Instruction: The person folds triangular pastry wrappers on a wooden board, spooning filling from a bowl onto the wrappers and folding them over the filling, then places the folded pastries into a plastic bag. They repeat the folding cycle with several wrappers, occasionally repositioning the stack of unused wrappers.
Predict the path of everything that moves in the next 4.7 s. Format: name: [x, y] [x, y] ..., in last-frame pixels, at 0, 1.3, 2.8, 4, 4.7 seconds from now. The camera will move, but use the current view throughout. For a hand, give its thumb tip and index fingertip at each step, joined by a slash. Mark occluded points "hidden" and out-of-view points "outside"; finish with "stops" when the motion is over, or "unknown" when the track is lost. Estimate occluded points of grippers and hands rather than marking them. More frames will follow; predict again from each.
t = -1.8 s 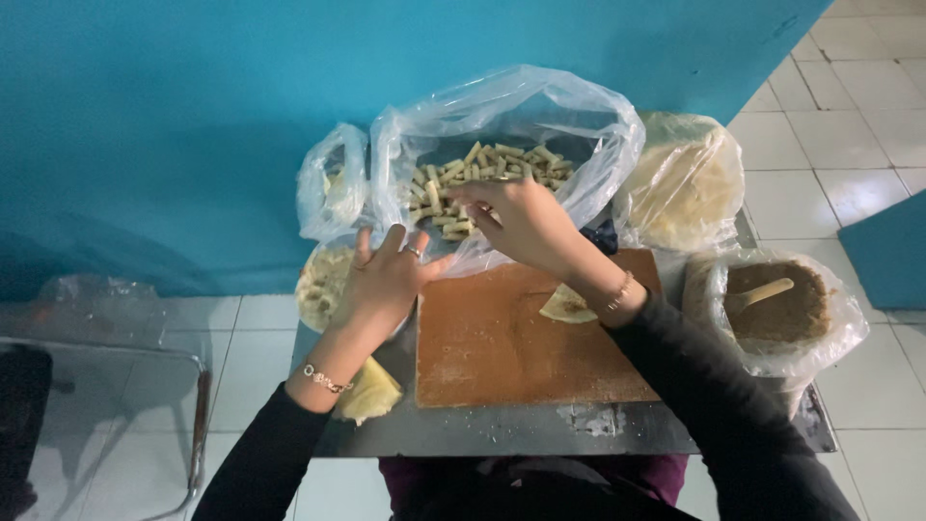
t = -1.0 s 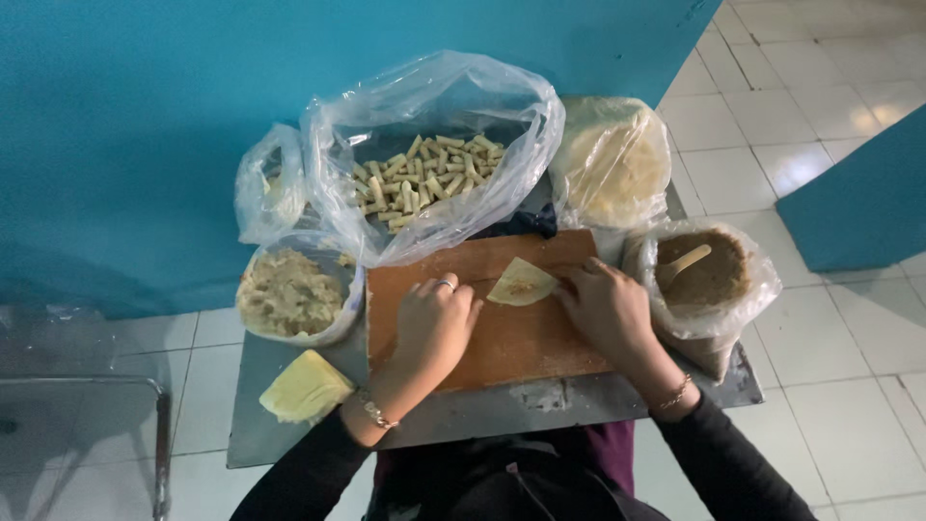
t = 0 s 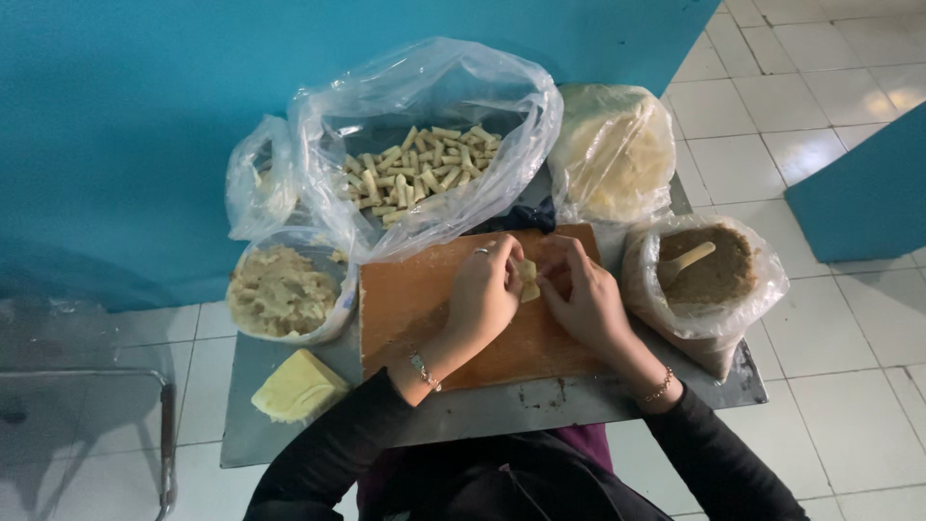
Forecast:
left hand: [514, 272]/[515, 259] [500, 295]/[503, 296] [520, 280]/[509, 268] [512, 282]/[505, 284] [512, 281]/[505, 283]
right hand: [541, 279]/[549, 241] [533, 305]/[531, 237] [535, 287]/[529, 278] [539, 356]/[518, 330] [542, 360]/[508, 342]

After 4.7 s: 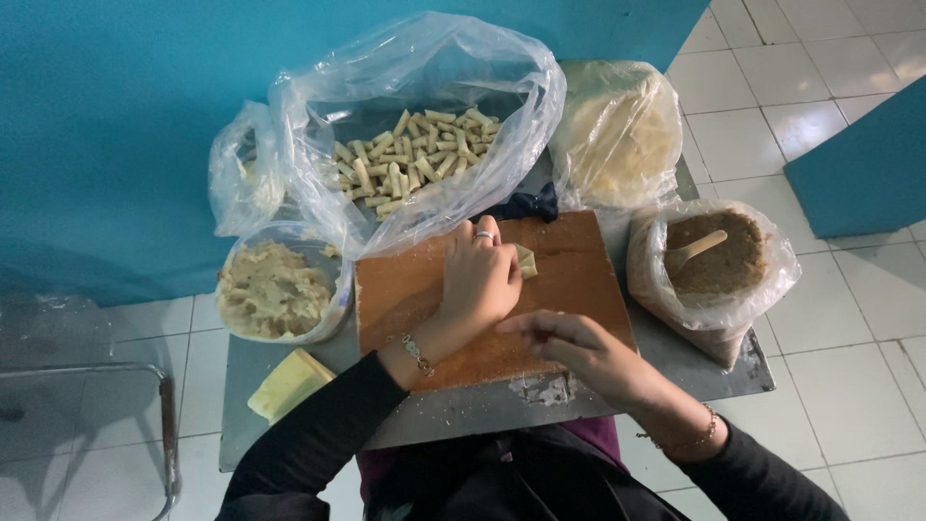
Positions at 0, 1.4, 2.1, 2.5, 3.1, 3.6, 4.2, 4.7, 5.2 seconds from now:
filled pastry wrapper: [525, 262] [527, 263] [524, 261] [522, 260] [523, 257] [522, 259] [515, 257] [519, 255] [515, 241]
left hand: [512, 269]/[505, 271] [518, 274]/[510, 272] [521, 282]/[512, 266] [503, 277]/[510, 268] [507, 271]/[501, 267] [511, 275]/[503, 275] [503, 272]/[497, 267] [496, 272]/[489, 270] [489, 260]/[489, 234]
right hand: [544, 350]/[509, 332] [580, 286]/[549, 252] [546, 280]/[541, 265] [544, 273]/[542, 264] [545, 282]/[529, 264] [550, 283]/[528, 251] [538, 276]/[522, 261] [537, 278]/[520, 249] [536, 264]/[515, 231]

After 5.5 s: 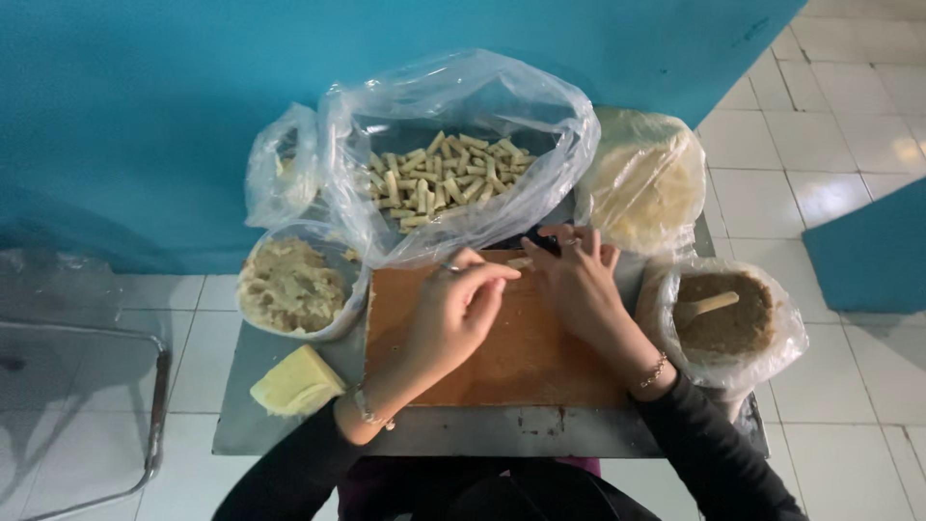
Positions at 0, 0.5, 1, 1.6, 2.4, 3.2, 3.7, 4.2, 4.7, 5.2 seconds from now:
filled pastry wrapper: [519, 263] [522, 259] [557, 218] hidden hidden hidden hidden hidden hidden hidden
dark blue cloth: [537, 237] [537, 237] [537, 237] [537, 237] [556, 228] [527, 316] [544, 229] stops
small stack of pastry wrappers: [297, 382] [297, 382] [297, 382] [297, 382] [297, 382] [297, 382] [297, 382] [297, 382] [297, 382] [314, 371]
left hand: [498, 284]/[510, 279] [418, 295]/[432, 293] [379, 327]/[390, 324] [410, 289]/[421, 286] [425, 284]/[431, 285] [473, 330]/[461, 303] [381, 339]/[382, 321] [369, 411]/[401, 407] [324, 394]/[309, 364] [302, 364]/[294, 364]
right hand: [545, 275]/[527, 245] [535, 259]/[527, 251] [528, 231]/[561, 218] [448, 383]/[444, 334] [566, 234]/[577, 219] [517, 319]/[532, 311] [562, 293]/[558, 270] [578, 387]/[574, 368] [540, 401]/[530, 395] [525, 408]/[514, 406]

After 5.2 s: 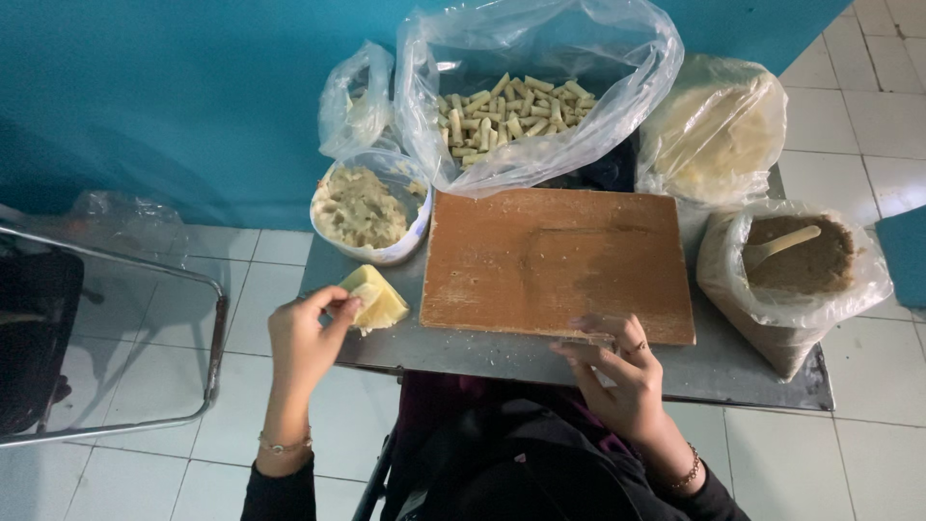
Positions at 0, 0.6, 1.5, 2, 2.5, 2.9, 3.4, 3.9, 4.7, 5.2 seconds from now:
small stack of pastry wrappers: [372, 298] [355, 278] [547, 311] [553, 311] [545, 324] [535, 318] [535, 316] [553, 322] [548, 328] [526, 324]
triangular pastry wrapper: hidden hidden hidden hidden [607, 302] [629, 273] [629, 304] [647, 301] stops
left hand: [356, 299]/[348, 299] [337, 307]/[335, 303] [529, 319]/[525, 310] [557, 346]/[535, 278] [537, 339]/[521, 285] [531, 332]/[510, 282] [531, 332]/[509, 283] [540, 339]/[534, 301] [530, 342]/[532, 298] [506, 322]/[491, 285]
right hand: [571, 354]/[560, 349] [532, 362]/[515, 335] [575, 331]/[592, 306] [566, 343]/[572, 335] [624, 302]/[631, 276] [640, 297]/[639, 247] [644, 318]/[635, 272] [556, 343]/[566, 324] [565, 340]/[565, 325] [624, 300]/[607, 301]

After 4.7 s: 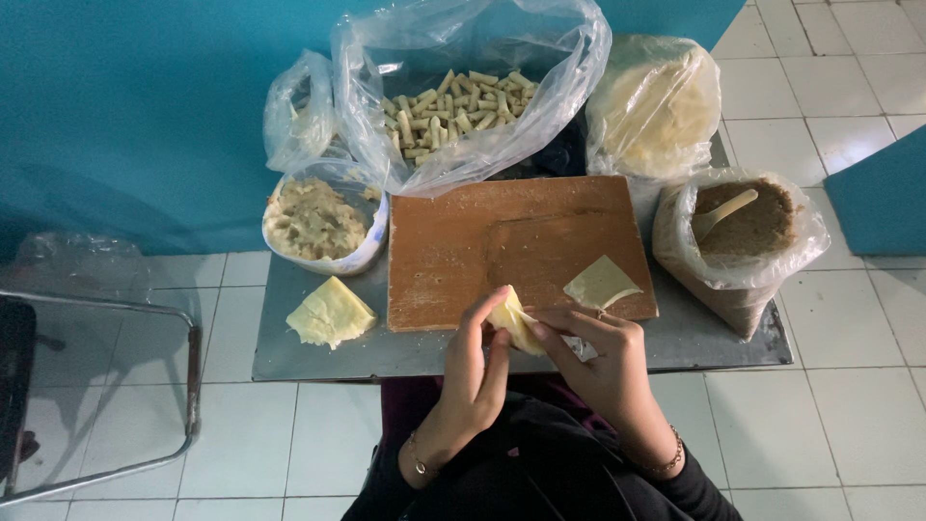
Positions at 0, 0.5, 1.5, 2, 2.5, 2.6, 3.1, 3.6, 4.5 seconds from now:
small stack of pastry wrappers: [512, 318] [492, 317] [469, 307] [507, 319] [504, 324] [504, 324] [505, 323] [432, 309] [385, 306]
triangular pastry wrapper: hidden [553, 294] [523, 282] stops
triangular pastry wrapper: hidden hidden hidden hidden hidden hidden hidden [570, 254] [444, 278]
left hand: [503, 334]/[500, 291] [479, 317]/[460, 283] [455, 307]/[441, 280] [502, 343]/[491, 288] [525, 355]/[493, 288] [528, 358]/[493, 288] [523, 348]/[495, 289] [416, 313]/[388, 280] [364, 316]/[334, 289]
right hand: [538, 328]/[536, 313] [592, 281]/[575, 284] [541, 298]/[538, 282] [515, 353]/[532, 321] [533, 360]/[530, 330] [535, 356]/[530, 332] [538, 338]/[535, 331] [599, 249]/[590, 249] [442, 315]/[441, 302]

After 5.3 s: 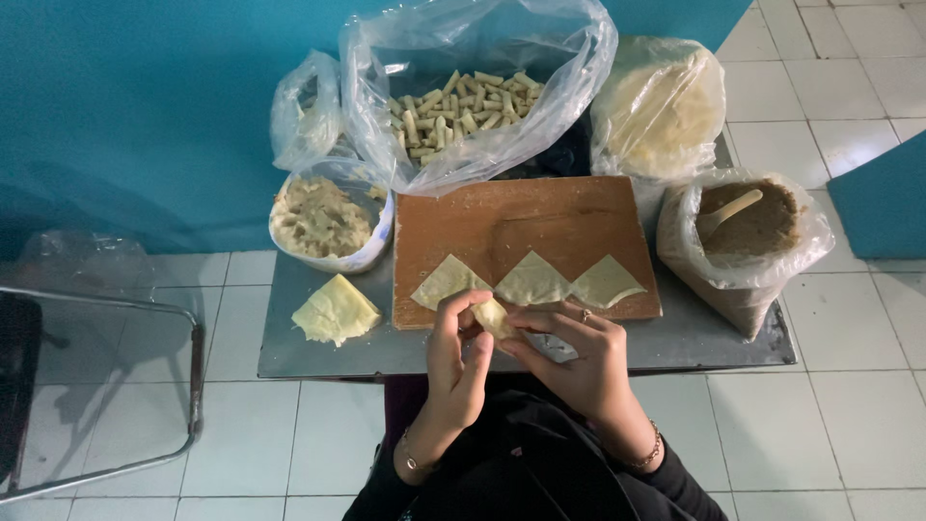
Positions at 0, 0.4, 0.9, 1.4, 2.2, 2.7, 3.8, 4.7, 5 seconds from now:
small stack of pastry wrappers: [491, 317] [496, 324] [502, 323] [496, 318] [468, 310] [472, 310] [496, 308] [355, 296] [347, 302]
triangular pastry wrapper: hidden hidden hidden [531, 303] [573, 218] [568, 223] [582, 226] stops
left hand: [489, 333]/[484, 293] [515, 348]/[488, 295] [533, 348]/[499, 293] [494, 322]/[472, 283] [461, 316]/[434, 284] [462, 316]/[437, 284] [512, 326]/[494, 289] [334, 301]/[328, 281] [319, 302]/[328, 299]
right hand: [508, 344]/[516, 316] [525, 345]/[517, 325] [537, 336]/[523, 326] [559, 290]/[543, 292] [572, 237]/[575, 232] [589, 240]/[587, 221] [534, 327]/[525, 316] [484, 240]/[484, 235] [475, 252]/[471, 229]

